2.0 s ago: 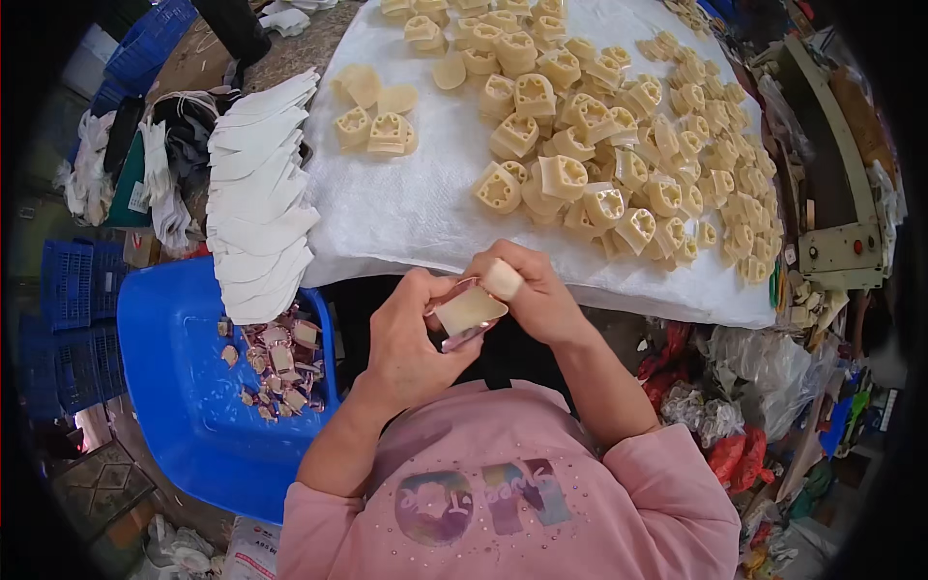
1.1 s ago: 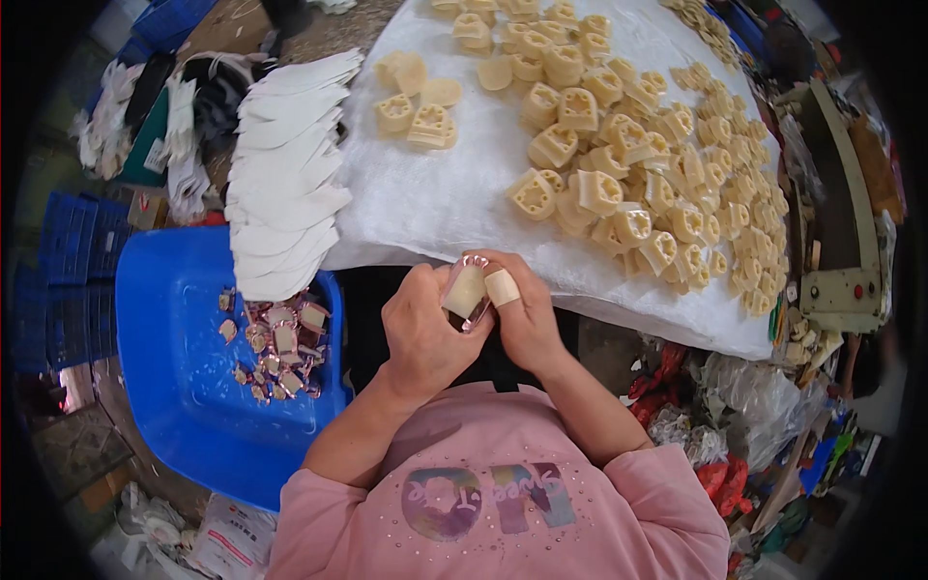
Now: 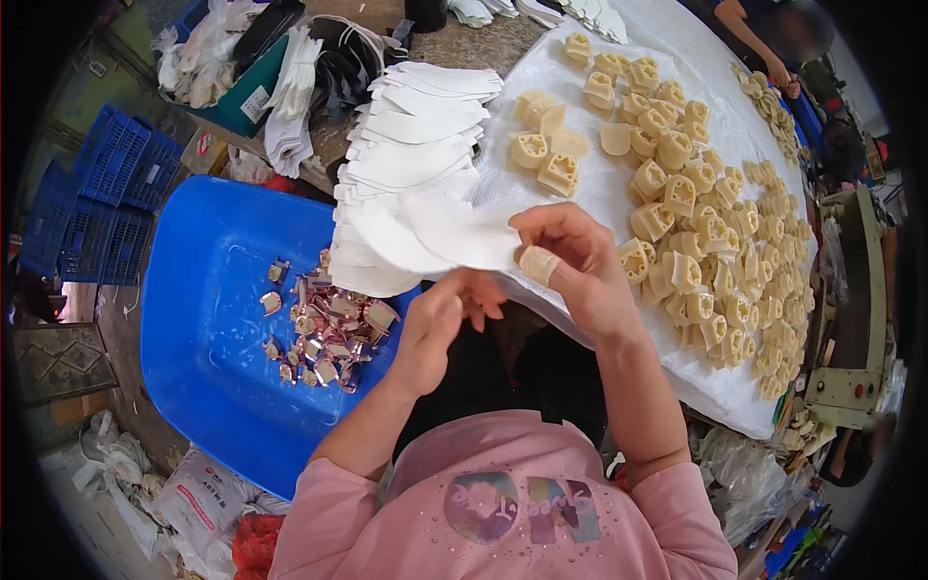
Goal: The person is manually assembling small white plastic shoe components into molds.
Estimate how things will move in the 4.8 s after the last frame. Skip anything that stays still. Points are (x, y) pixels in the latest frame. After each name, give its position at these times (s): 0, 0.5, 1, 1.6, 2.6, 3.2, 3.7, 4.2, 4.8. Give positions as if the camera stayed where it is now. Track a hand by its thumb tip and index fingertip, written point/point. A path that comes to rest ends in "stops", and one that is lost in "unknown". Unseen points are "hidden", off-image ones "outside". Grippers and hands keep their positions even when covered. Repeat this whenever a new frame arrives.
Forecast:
curved white-backed pink foil strip: (471, 244) (496, 258) (473, 256) (583, 143) (492, 157) (436, 169) (455, 258) (482, 274) (498, 256)
small bunch of curved white strips: (428, 225) (436, 238) (413, 234) (428, 220) (367, 204) (378, 219) (384, 240) stops
left hand: (471, 297)/(503, 286) (436, 250)/(487, 249) (405, 238)/(458, 230) (416, 220)/(419, 200) (357, 206)/(351, 181) (358, 217)/(329, 198) (434, 269)/(478, 269) (457, 268)/(489, 252) (477, 253)/(509, 238)
right hand: (523, 255)/(515, 221) (567, 256)/(565, 227) (515, 287)/(501, 264) (604, 189)/(611, 180) (526, 195)/(527, 180) (473, 191)/(466, 179) (529, 269)/(514, 247) (572, 199)/(560, 165) (592, 201)/(585, 170)

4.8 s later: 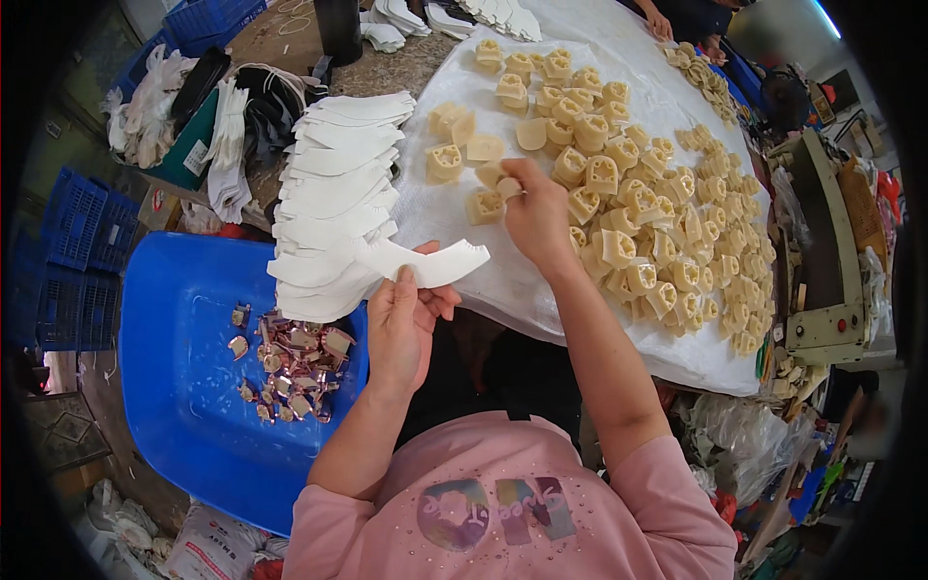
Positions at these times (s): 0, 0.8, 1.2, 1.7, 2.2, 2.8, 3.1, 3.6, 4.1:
beige plastic heel block: (494, 177) (533, 339) (540, 335) (529, 316) (520, 313) (538, 352) (543, 351) (503, 324) (534, 333)
curved white-backed pink foil strip: (425, 267) (468, 314) (479, 323) (483, 310) (491, 317) (504, 339) (509, 345) (516, 304) (521, 323)
left hand: (404, 267)/(435, 248) (466, 325)/(493, 304) (482, 336)/(506, 317) (461, 315)/(472, 306) (483, 333)/(494, 310) (509, 337)/(496, 341) (519, 346)/(511, 346) (478, 340)/(484, 340) (503, 350)/(511, 351)
right hand: (515, 198)/(503, 169) (520, 334)/(542, 323) (525, 325)/(550, 315) (525, 329)/(530, 319) (520, 333)/(515, 324) (522, 358)/(516, 348) (518, 361)/(518, 346) (525, 333)/(522, 314) (555, 330)/(534, 319)

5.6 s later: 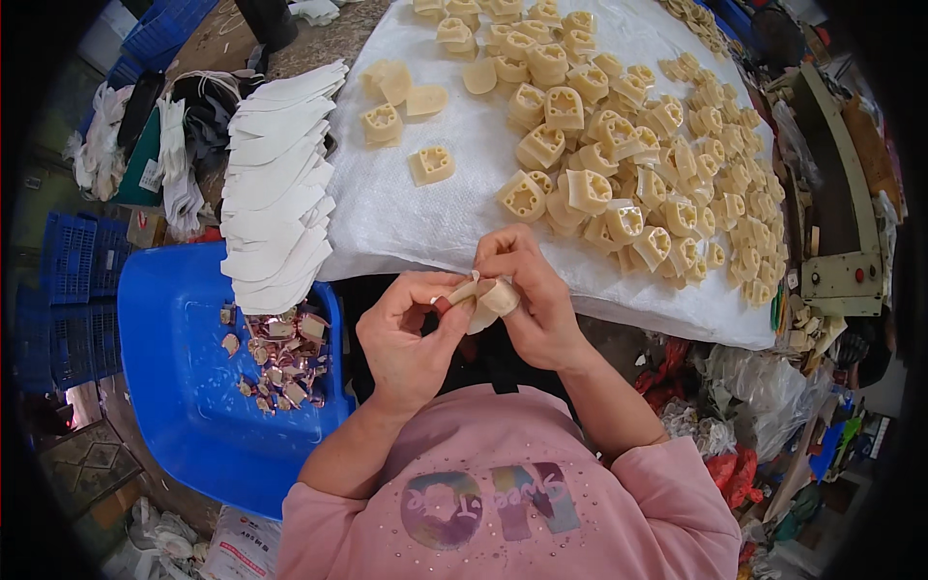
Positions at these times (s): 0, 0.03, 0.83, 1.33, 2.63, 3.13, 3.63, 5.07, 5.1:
beige plastic heel block: (476, 303) (476, 302) (494, 297) (473, 308) (461, 293) (473, 310) (466, 284) (466, 296) (464, 294)
curved white-backed pink foil strip: (473, 278) (474, 278) (465, 297) (453, 289) (435, 285) (453, 297) (445, 296) (465, 267) (465, 266)
left hand: (468, 303)/(460, 291) (468, 303)/(460, 291) (476, 344)/(475, 307) (452, 308)/(456, 252) (380, 292)/(434, 221) (466, 313)/(454, 249) (483, 315)/(450, 252) (481, 294)/(446, 282) (480, 293)/(445, 282)
right hand: (484, 298)/(479, 283) (485, 298)/(480, 284) (495, 320)/(491, 255) (476, 311)/(468, 281) (499, 270)/(470, 236) (477, 297)/(466, 293) (477, 295)/(472, 271) (488, 269)/(467, 264) (488, 268)/(468, 262)

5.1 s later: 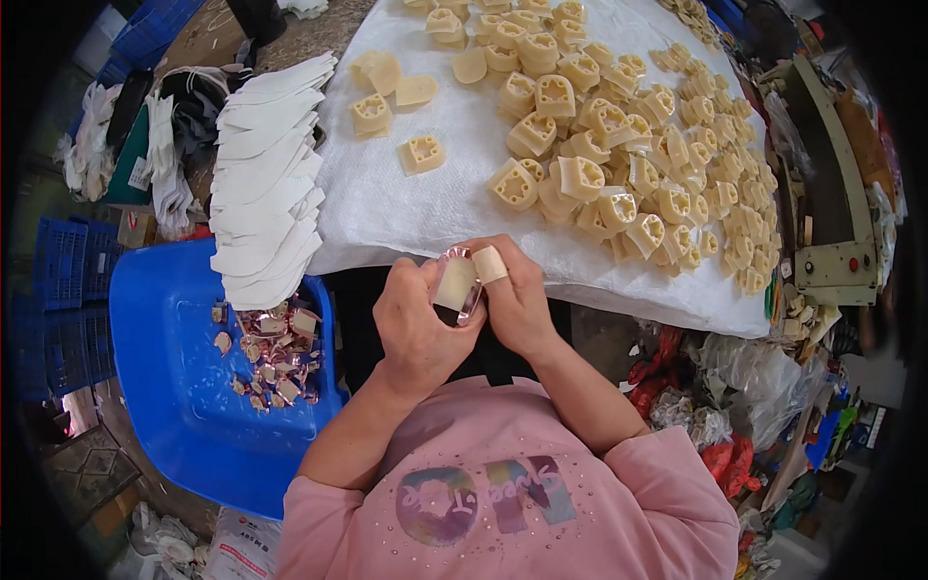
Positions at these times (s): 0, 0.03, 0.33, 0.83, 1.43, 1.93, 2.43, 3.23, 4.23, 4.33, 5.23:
beige plastic heel block: (457, 284) (456, 283) (460, 287) (370, 289) (254, 350) stops
curved white-backed pink foil strip: (455, 257) (455, 255) (458, 260) (360, 269) (244, 341) hidden hidden hidden hidden hidden hidden
small bunch of curved white strips: (261, 257) (261, 257) (261, 257) (261, 257) (261, 257) (261, 257) (263, 245) (302, 229) (310, 221) (306, 224) (277, 217)
curved white-backed pink foil strip: hidden hidden hidden hidden hidden hidden hidden (319, 257) (343, 257) (344, 259) (397, 230)
left hand: (472, 283)/(437, 271) (471, 283)/(436, 271) (473, 286)/(437, 272) (373, 299)/(331, 284) (254, 356)/(216, 341) (319, 321)/(314, 308) (330, 313)/(326, 296) (273, 256)/(278, 222) (288, 246)/(286, 213) (282, 233)/(280, 204) (262, 259)/(272, 215)
right hand: (479, 258)/(458, 253) (478, 257)/(458, 251) (475, 260)/(454, 252) (457, 360)/(426, 353) (318, 471)/(237, 452) (307, 245)/(313, 227) (305, 252)/(302, 239) (337, 246)/(341, 236) (372, 220)/(376, 214) (375, 222)/(380, 217) (450, 203)/(453, 185)

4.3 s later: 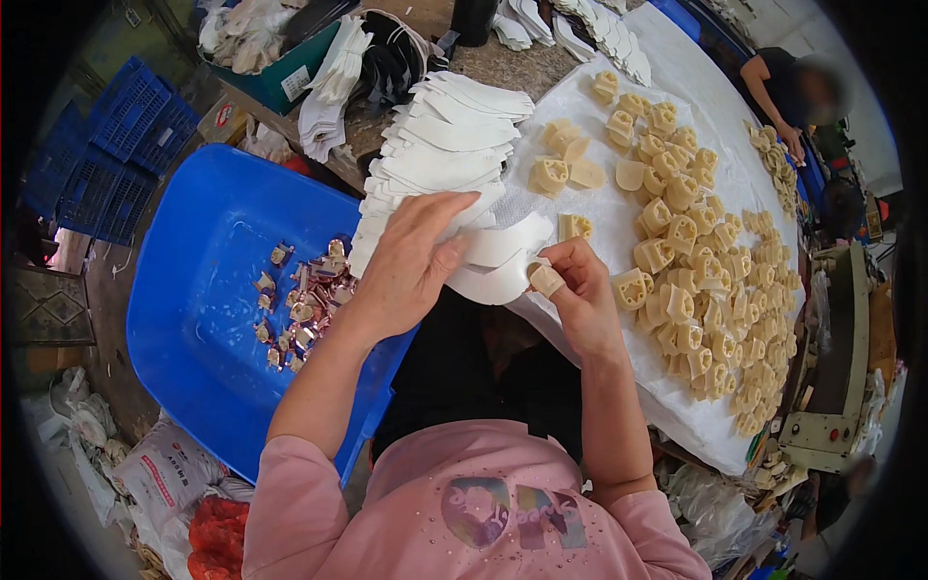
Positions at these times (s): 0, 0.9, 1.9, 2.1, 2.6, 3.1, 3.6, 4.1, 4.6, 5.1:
beige plastic heel block: (574, 228) (574, 228) (565, 235) (557, 254) (563, 260) (585, 349) (580, 354) (578, 337) (558, 332) (567, 345)
small bunch of curved white strips: (490, 242) (454, 217) (428, 237) stops
curved white-backed pink foil strip: (490, 284) (551, 285) (486, 273) (480, 283) (479, 291) (537, 316) (541, 325) (547, 318) (544, 329) (547, 338)
left hand: (459, 235)/(473, 210) (415, 244)/(453, 214) (468, 268)/(498, 258) (463, 278)/(488, 264) (461, 283)/(491, 271) (540, 325)/(563, 311) (548, 330)/(572, 321) (549, 330)/(558, 317) (543, 335)/(550, 325) (540, 347)/(550, 324)
right hand: (534, 269)/(538, 266) (605, 287)/(608, 273) (585, 256)/(573, 208) (567, 285)/(555, 236) (560, 281)/(568, 251) (579, 344)/(612, 335) (583, 353)/(607, 339) (575, 343)/(596, 331) (573, 359)/(575, 351) (572, 351)/(574, 337)

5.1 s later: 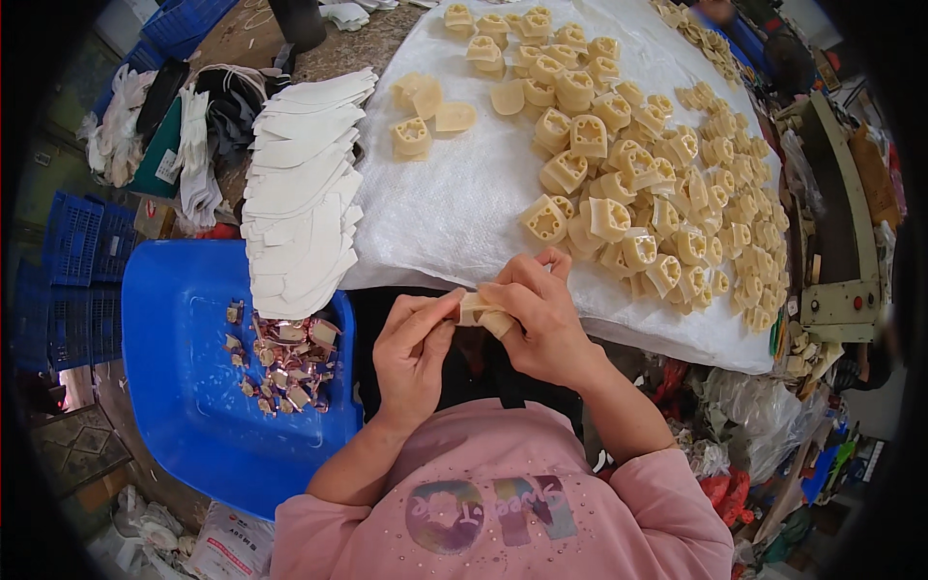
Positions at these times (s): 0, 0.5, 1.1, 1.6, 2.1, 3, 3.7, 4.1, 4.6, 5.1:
beige plastic heel block: (483, 312) (488, 347) (456, 314) (499, 325) (499, 342) (498, 325) (492, 315) (483, 337) (498, 360) (478, 336)
curved white-backed pink foil strip: (458, 312) (478, 320) (481, 279) (502, 310) (508, 340) (496, 299) (479, 290) (469, 324) stops
left hand: (454, 323)/(456, 295) (486, 325)/(466, 330) (446, 329)/(444, 330) (483, 342)/(489, 337) (484, 345)/(473, 347) (492, 321)/(479, 317) (485, 334)/(488, 331) (476, 333)/(488, 279) (464, 344)/(477, 274) (456, 318)/(463, 275)
right hand: (497, 314)/(487, 300) (490, 351)/(477, 343) (499, 336)/(503, 309) (525, 329)/(505, 314) (502, 333)/(490, 310) (504, 316)/(499, 303) (508, 332)/(489, 292) (485, 357)/(482, 307) (478, 325)/(469, 333) (485, 344)/(461, 303)

